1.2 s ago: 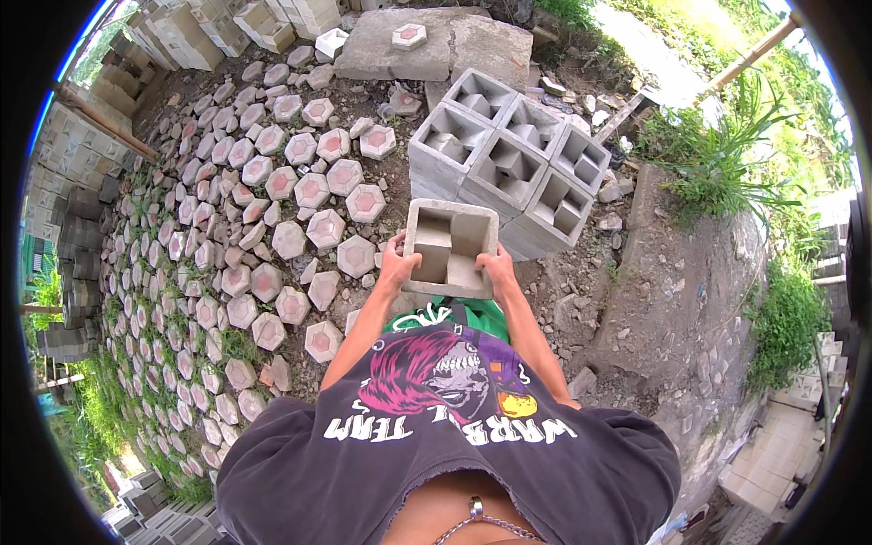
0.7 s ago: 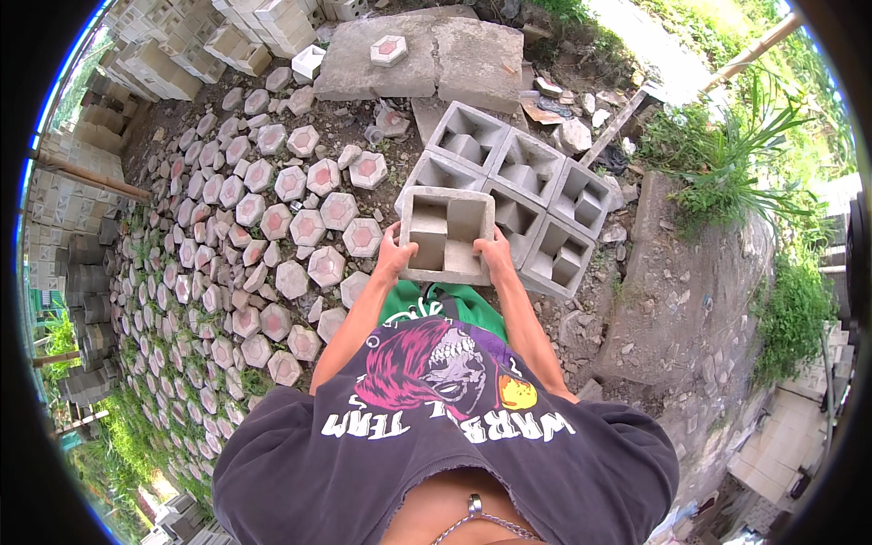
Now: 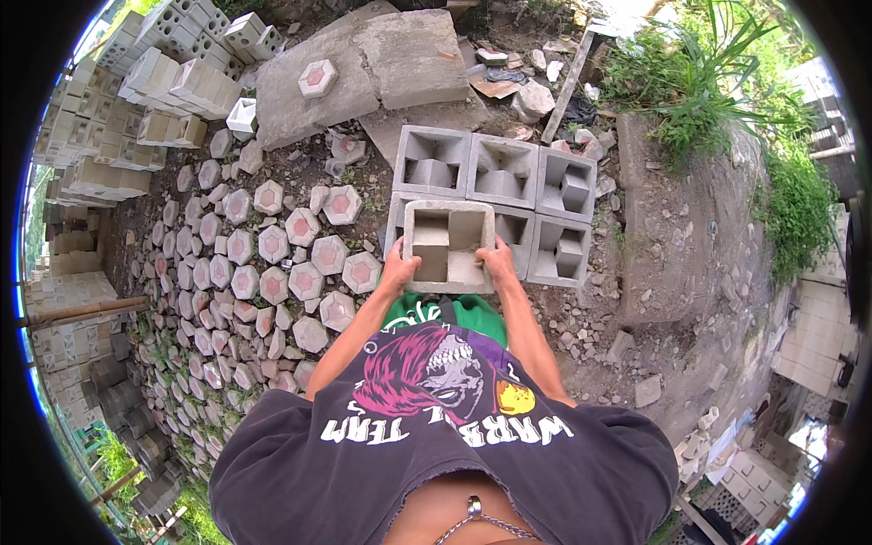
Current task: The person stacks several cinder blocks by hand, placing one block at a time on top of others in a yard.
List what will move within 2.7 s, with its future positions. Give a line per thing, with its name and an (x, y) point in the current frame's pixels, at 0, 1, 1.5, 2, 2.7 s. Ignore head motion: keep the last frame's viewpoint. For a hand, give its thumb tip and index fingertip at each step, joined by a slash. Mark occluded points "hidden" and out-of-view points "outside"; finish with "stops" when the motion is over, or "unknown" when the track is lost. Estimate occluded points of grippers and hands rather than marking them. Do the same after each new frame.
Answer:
gray square cinder block: (448, 247) (437, 181) (439, 167) (438, 166) (440, 159)
left hand: (417, 263)/(406, 237) (408, 189)/(399, 170) (410, 174)/(402, 154) (411, 167)/(401, 151) (411, 159)/(402, 145)
right hand: (478, 258)/(482, 232) (464, 191)/(468, 176) (465, 173)/(469, 163) (465, 172)/(480, 163) (465, 166)/(469, 159)

